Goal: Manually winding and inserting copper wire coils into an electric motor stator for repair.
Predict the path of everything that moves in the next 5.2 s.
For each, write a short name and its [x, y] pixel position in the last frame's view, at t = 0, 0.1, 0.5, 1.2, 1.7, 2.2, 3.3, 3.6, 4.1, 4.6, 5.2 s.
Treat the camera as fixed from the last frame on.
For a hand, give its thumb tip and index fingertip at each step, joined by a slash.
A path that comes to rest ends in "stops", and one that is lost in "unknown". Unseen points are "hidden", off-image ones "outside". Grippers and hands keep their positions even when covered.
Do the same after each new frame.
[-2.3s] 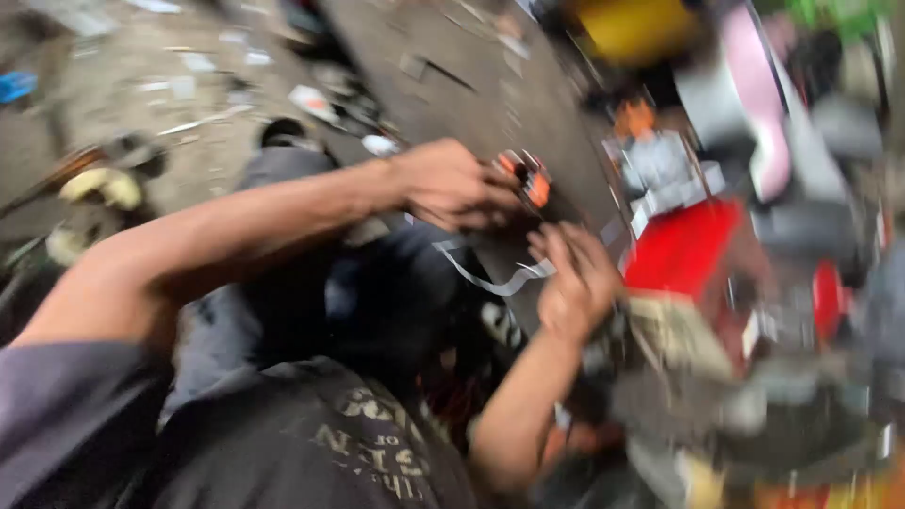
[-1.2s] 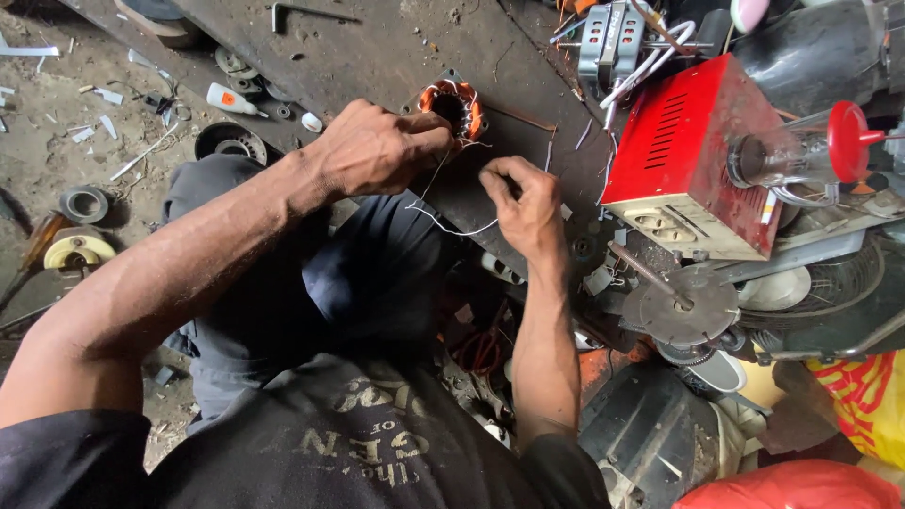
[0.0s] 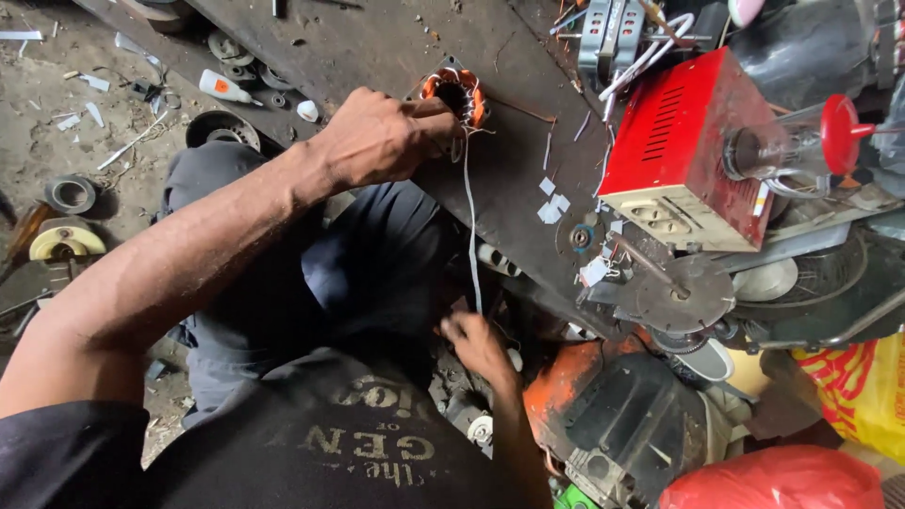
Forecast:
motor stator with copper coils: [451, 102] [452, 104] [448, 104] [439, 105] [440, 103] [436, 107] [436, 109] [437, 106] [436, 114] [442, 88] [447, 94]
white lacing string with wire needle: [471, 226] [468, 223] [481, 211] [459, 219] [426, 179] [485, 206] [450, 229] [450, 229] [437, 231] [494, 155] [460, 154]
left hand: [434, 138]/[451, 130] [440, 145]/[452, 133] [446, 160]/[442, 135] [391, 133]/[370, 137] [439, 147]/[418, 145] [434, 154]/[447, 135] [407, 137]/[460, 138] [404, 134]/[460, 133] [407, 145]/[462, 142] [417, 144]/[457, 145] [418, 143]/[458, 139]
right hand: [447, 326]/[451, 338] [461, 280]/[461, 285] [531, 129]/[511, 105] [504, 181]/[485, 175] [406, 208]/[399, 201] [497, 211]/[508, 194] [477, 190]/[475, 189] [476, 189]/[471, 189] [462, 156]/[472, 130] [511, 111]/[507, 111] [556, 103]/[546, 109]

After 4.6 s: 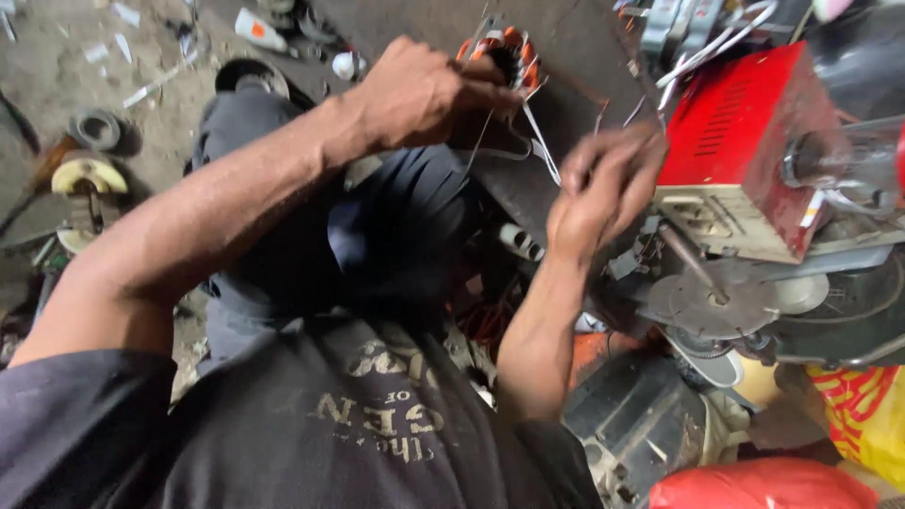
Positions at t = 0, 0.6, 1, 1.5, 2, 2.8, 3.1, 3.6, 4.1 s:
motor stator with copper coils: [498, 65] [503, 72] [500, 83] [498, 81] [485, 95] [490, 75] [490, 78] [482, 74] [489, 78]
white lacing string with wire needle: [540, 144] [507, 138] [558, 100] [568, 108] [556, 141] [504, 211] [531, 182] [503, 97] [513, 172]
left hand: [461, 120]/[503, 128] [464, 119]/[507, 122] [473, 114]/[517, 115] [491, 119]/[490, 104] [461, 123]/[472, 122] [475, 120]/[495, 119] [484, 136]/[494, 116] [498, 148]/[486, 122] [466, 145]/[476, 126]
right hand: [567, 100]/[562, 100] [619, 99]/[607, 103] [663, 45]/[641, 59] [674, 70]/[637, 77] [606, 157]/[596, 142] [530, 205]/[531, 197] [554, 186]/[556, 162] [491, 175]/[515, 61] [531, 213]/[529, 219]

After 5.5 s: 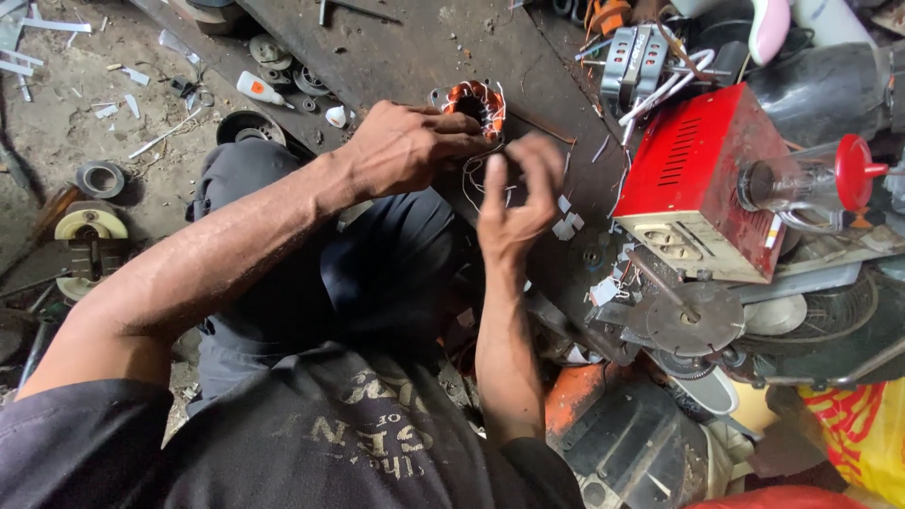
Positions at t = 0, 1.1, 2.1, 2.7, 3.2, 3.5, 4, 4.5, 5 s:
white lacing string with wire needle: [472, 181] [488, 210] [492, 178] [464, 182] [496, 215] [482, 227] stops
left hand: [455, 157]/[492, 143] [444, 156]/[487, 139] [456, 152]/[469, 130] [458, 139]/[494, 126] [445, 168]/[460, 157] [478, 181]/[478, 152] [445, 144]/[484, 143] [450, 130]/[488, 140] [450, 139]/[493, 146]
right hand: [495, 161]/[506, 150] [485, 236]/[485, 236] [546, 153]/[537, 143] [449, 201]/[443, 195] [548, 221]/[557, 198] [497, 185]/[502, 177] [498, 208]/[500, 205] [491, 193]/[489, 192] [501, 148]/[506, 128]

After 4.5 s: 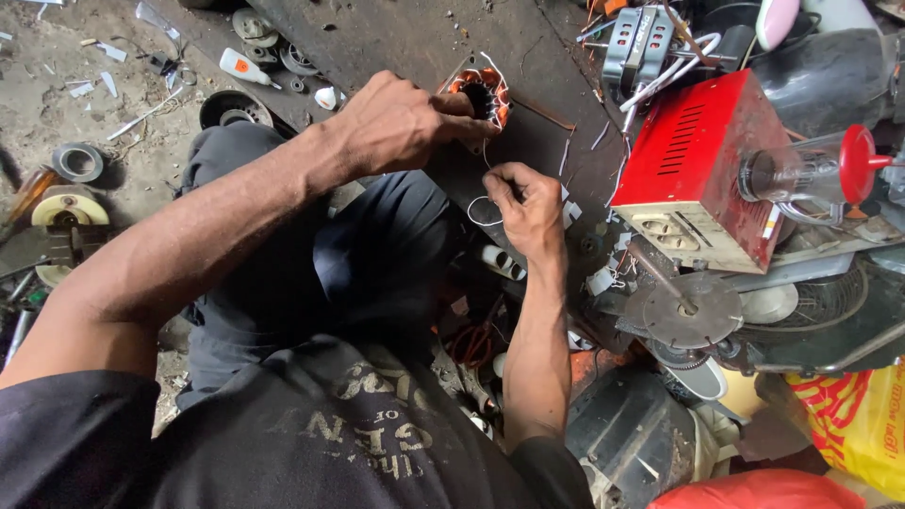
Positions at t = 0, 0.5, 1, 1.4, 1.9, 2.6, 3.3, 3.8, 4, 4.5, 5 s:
white lacing string with wire needle: [479, 213] [480, 213] [476, 209] [503, 201] [488, 174] [516, 123] [507, 165] [469, 211] [500, 213] [467, 220] [479, 229]
left hand: [447, 117]/[487, 128] [447, 127]/[492, 134] [454, 128]/[498, 129] [446, 117]/[494, 127] [436, 124]/[477, 114] [469, 149]/[449, 143] [459, 146]/[455, 142] [463, 144]/[469, 139] [471, 153]/[473, 141] [474, 153]/[460, 148] [434, 147]/[491, 136]
right hand: [489, 183]/[487, 182] [500, 136]/[506, 115] [504, 102]/[503, 97] [499, 288]/[520, 272] [475, 193]/[496, 185] [573, 51]/[554, 65] [544, 175]/[526, 171] [467, 216]/[462, 206] [536, 213]/[543, 192] [477, 178]/[476, 170] [493, 190]/[490, 199]

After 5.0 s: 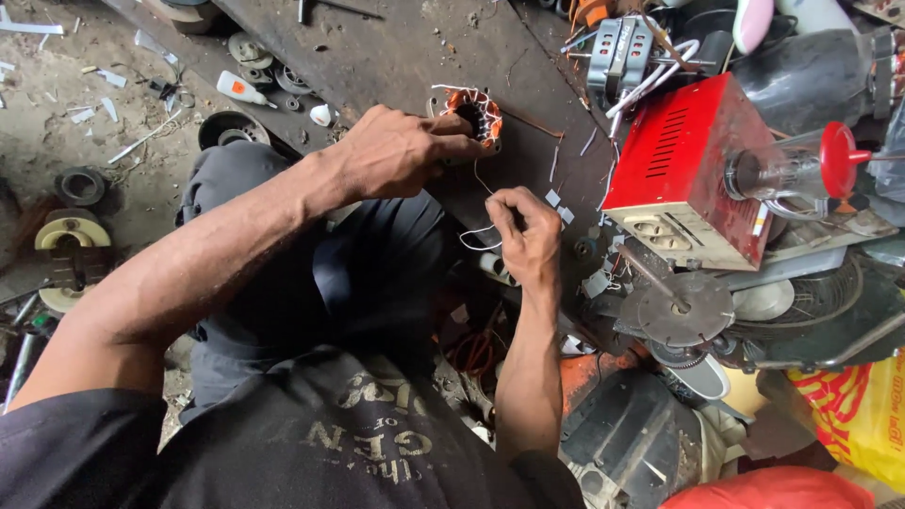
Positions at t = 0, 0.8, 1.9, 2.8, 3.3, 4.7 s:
white lacing string with wire needle: [477, 238] [468, 240] [492, 165] [526, 141] [425, 234] [497, 236]
left hand: [430, 160]/[485, 148] [447, 167]/[462, 161] [446, 155]/[493, 140] [458, 150]/[479, 125] [456, 143]/[456, 135] [464, 165]/[483, 147]
right hand: [490, 199]/[486, 209] [488, 159]/[501, 145] [481, 188]/[490, 179] [559, 149]/[549, 155] [438, 212]/[431, 207] [507, 210]/[507, 208]

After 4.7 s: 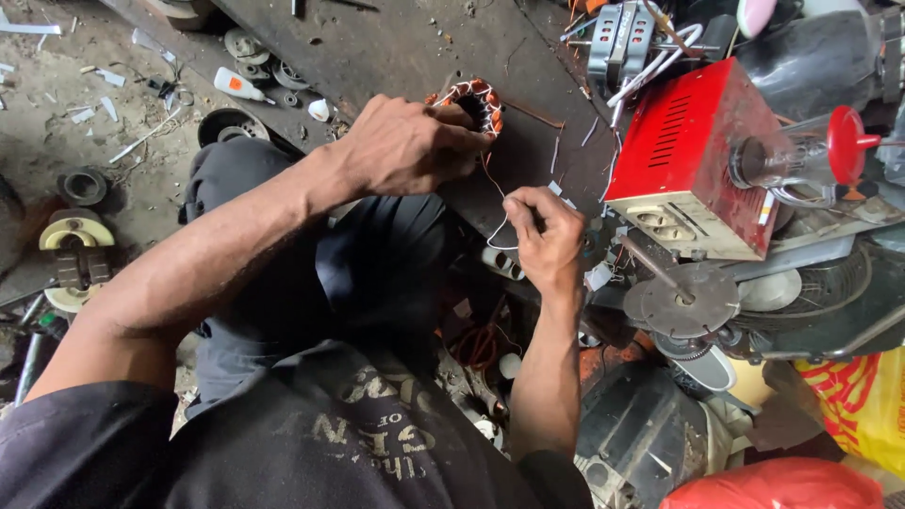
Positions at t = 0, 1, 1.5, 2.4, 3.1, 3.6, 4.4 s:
white lacing string with wire needle: [499, 233] [489, 238] [514, 194] [511, 157] [527, 169] [450, 185] hidden
left hand: [465, 162]/[484, 144] [437, 160]/[481, 153] [444, 160]/[458, 163] [440, 154]/[492, 151] [471, 148]/[476, 140] [451, 145]/[477, 142] [471, 160]/[457, 157]
right hand: [510, 207]/[509, 205] [492, 140]/[497, 137] [602, 206]/[574, 201] [562, 106]/[558, 114] [547, 147]/[533, 141] [428, 210]/[427, 203] [463, 167]/[462, 161]

